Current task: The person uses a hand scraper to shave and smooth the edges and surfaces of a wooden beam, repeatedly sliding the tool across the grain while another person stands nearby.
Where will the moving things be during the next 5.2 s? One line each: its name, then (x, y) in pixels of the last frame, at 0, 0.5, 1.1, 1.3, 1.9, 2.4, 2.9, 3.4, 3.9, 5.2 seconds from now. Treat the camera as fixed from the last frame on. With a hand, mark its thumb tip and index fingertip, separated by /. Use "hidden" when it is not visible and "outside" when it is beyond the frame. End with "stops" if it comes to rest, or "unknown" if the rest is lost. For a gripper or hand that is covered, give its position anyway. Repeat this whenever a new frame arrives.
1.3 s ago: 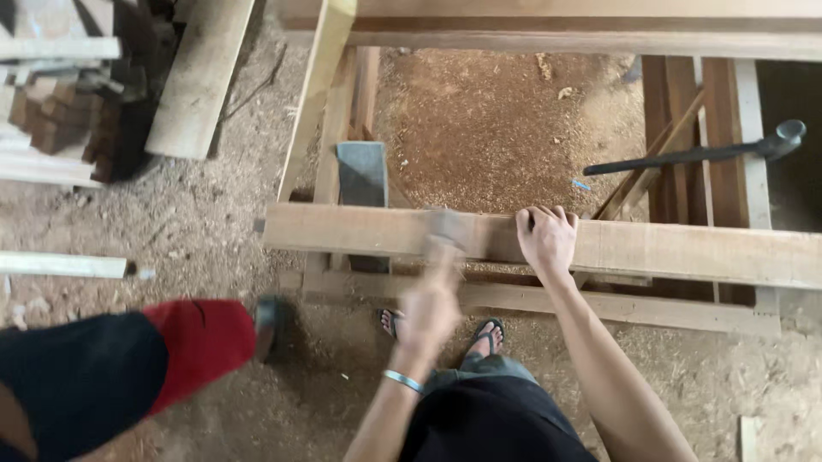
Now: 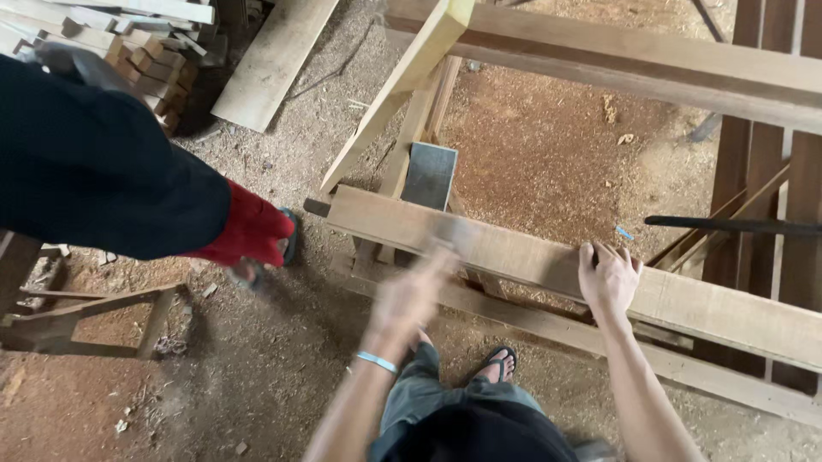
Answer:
small gray hand scraper: (451, 239) (461, 255) (533, 261) (563, 276) (578, 289) (578, 284) (582, 288) (756, 343) (759, 339) outside
left hand: (432, 277)/(447, 265) (426, 301)/(442, 268) (511, 319)/(533, 271) (544, 327)/(555, 283) (557, 327)/(577, 300) (524, 276)/(534, 254) (487, 288)/(485, 223) (490, 292)/(489, 226) (494, 297)/(495, 232) (486, 295)/(491, 234)
right hand: (586, 245)/(590, 248) (581, 251)/(582, 259) (571, 309)/(565, 300) (562, 309)/(569, 298) (562, 325)/(583, 303) (594, 338)/(609, 297) (562, 331)/(602, 305) (728, 365)/(769, 348) (806, 353)/(745, 318) outside

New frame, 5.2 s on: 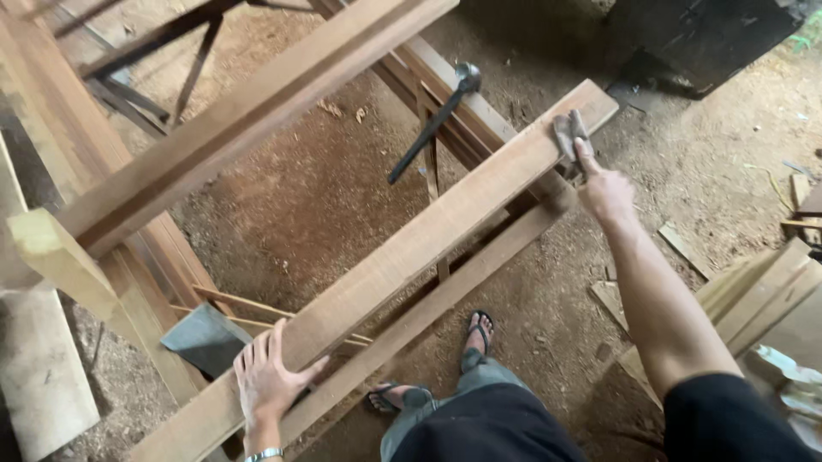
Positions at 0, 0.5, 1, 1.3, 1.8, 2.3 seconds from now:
small gray hand scraper: (570, 137) (525, 151) (418, 242) (582, 125) (524, 155) (473, 205)
left hand: (321, 359)/(276, 317) (265, 318)/(267, 338) (261, 312)/(259, 330) (271, 313)/(273, 334) (273, 312)/(281, 327) (278, 304)/(285, 319)
right hand: (559, 185)/(566, 138) (545, 178)/(543, 192) (498, 244)/(458, 241) (588, 150)/(592, 134) (542, 172)/(518, 164) (491, 223)/(486, 197)

